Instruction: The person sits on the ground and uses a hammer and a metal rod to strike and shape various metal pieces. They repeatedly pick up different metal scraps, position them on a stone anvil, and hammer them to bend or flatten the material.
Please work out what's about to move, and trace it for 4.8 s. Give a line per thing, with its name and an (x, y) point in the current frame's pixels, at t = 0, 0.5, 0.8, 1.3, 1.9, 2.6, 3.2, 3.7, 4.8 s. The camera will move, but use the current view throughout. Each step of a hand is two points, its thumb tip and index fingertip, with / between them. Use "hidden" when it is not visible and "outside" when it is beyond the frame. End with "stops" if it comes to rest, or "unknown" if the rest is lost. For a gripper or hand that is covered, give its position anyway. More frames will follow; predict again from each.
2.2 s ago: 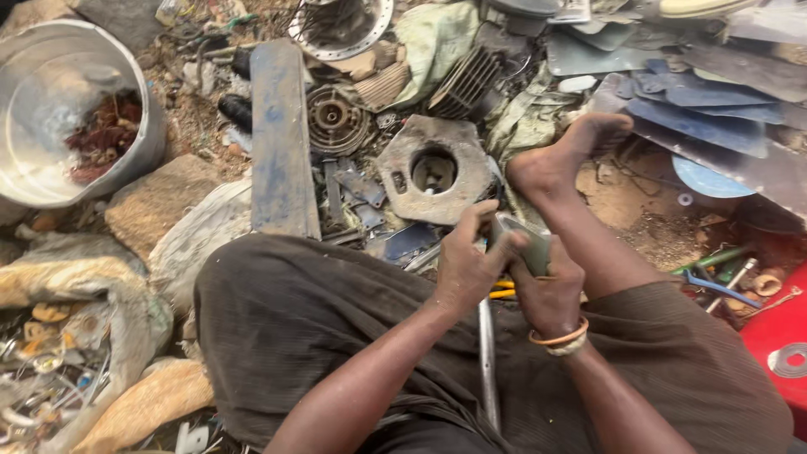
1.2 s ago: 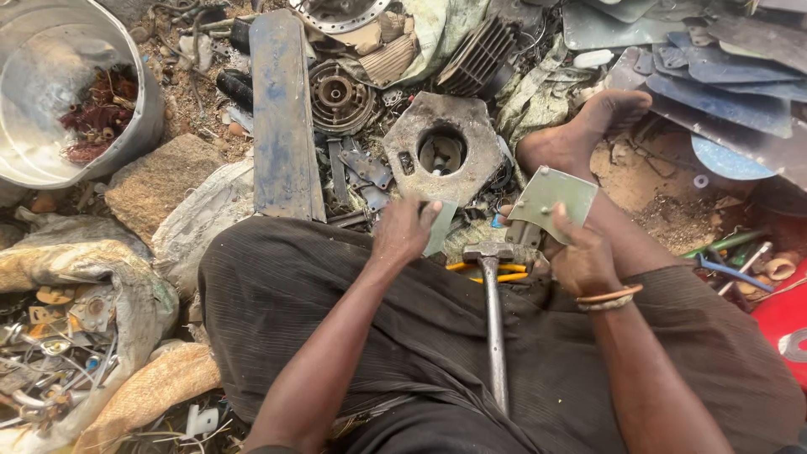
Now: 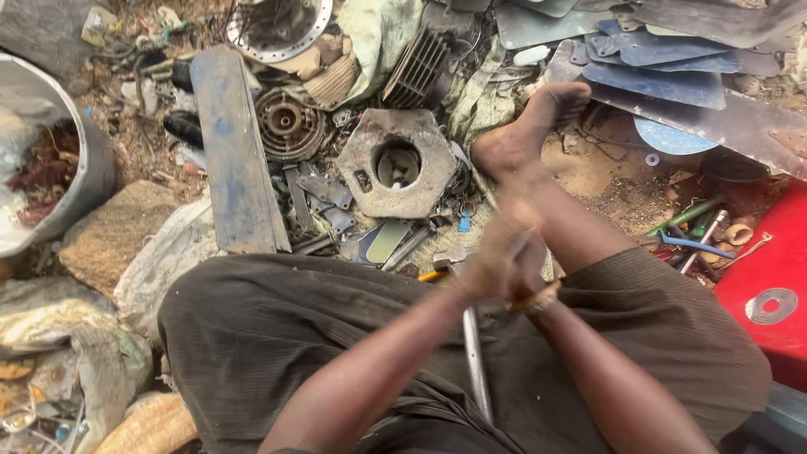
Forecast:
green fan blade stub with bracket: (520, 252) (509, 246) (503, 243) (483, 256) (481, 267) (506, 245) (220, 354) outside hidden
grey-green metal fan blade: (542, 25) (542, 25) (542, 25) (542, 25) (542, 25) (542, 25) hidden hidden (526, 34)
left hand: (550, 227)/(557, 185) (557, 223)/(550, 182) (500, 215)/(484, 198) (469, 231)/(464, 219) (448, 265)/(446, 237) (388, 230)/(378, 206) (336, 285)/(331, 265) (301, 445)/(304, 427) unknown
right hand: (513, 220)/(504, 208) (518, 217)/(514, 216) (526, 213)/(503, 210) (492, 211)/(482, 251) (495, 215)/(486, 264) (526, 191)/(505, 240) (450, 287)/(440, 257) (462, 268)/(455, 258) (558, 56)/(560, 20)

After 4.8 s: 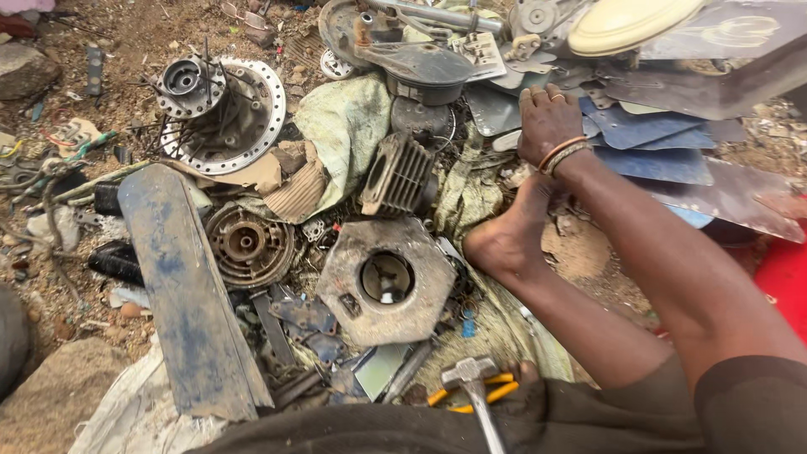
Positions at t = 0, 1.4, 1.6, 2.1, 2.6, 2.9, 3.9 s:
grey-green metal fan blade: (497, 111) (488, 227) (528, 218) (450, 369) (408, 444) outside (523, 406)
grey metal fan blades: hidden (477, 173) (455, 187) stops
right hand: (530, 128)/(527, 93) (538, 213)/(516, 184) (571, 223)/(559, 198) (484, 369)/(484, 322) (463, 386)/(449, 367) (442, 389)/(445, 380) (518, 362)/(473, 346)

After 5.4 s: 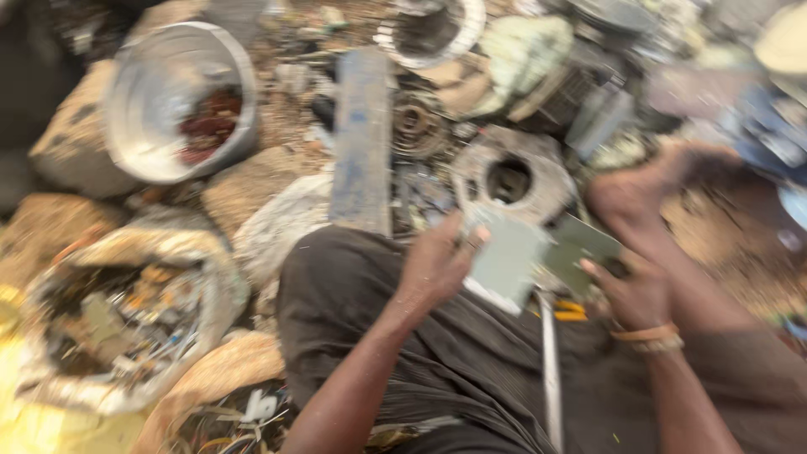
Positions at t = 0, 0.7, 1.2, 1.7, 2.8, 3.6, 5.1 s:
grey-green metal fan blade: (577, 252) (582, 247) (554, 260) (567, 255) (537, 243) (544, 252) (583, 293)
left hand: (483, 233)/(475, 223) (368, 178)/(365, 168) (527, 208)/(553, 228) (540, 195)/(549, 225) (525, 255)/(519, 252) (536, 241)/(520, 231) (608, 235)/(615, 212)
right hand: (585, 274)/(594, 262) (599, 262)/(618, 232) (560, 265)/(562, 240) (558, 265)/(566, 268) (557, 261)/(560, 244) (566, 256)/(559, 226) (606, 271)/(587, 255)

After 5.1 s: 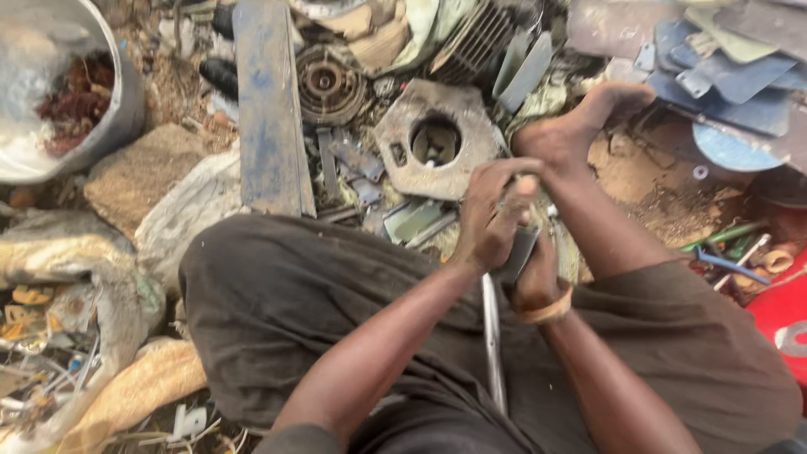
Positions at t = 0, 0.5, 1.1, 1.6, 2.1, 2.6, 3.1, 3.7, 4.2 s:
grey-green metal fan blade: (517, 252) (505, 256) (495, 214) (551, 216) hidden hidden hidden hidden hidden
pale green riveted fan blade: (731, 35) (731, 35) (731, 35) (731, 35) (731, 35) (731, 35) (731, 35) (723, 49) (493, 204)
left hand: (532, 193)/(540, 166) (527, 191)/(532, 178) (500, 225)/(495, 224) (436, 222)/(421, 211) (379, 160)/(379, 165) (367, 160)/(361, 154) (374, 166)/(366, 161) (384, 167)/(378, 165) (433, 161)/(453, 160)
right hand: (540, 226)/(521, 211) (529, 227)/(511, 219) (518, 203)/(510, 235) (558, 192)/(551, 203) (479, 227)/(482, 216) (489, 229)/(496, 217) (744, 139)/(767, 136) (707, 105)/(724, 113) (605, 239)/(590, 211)

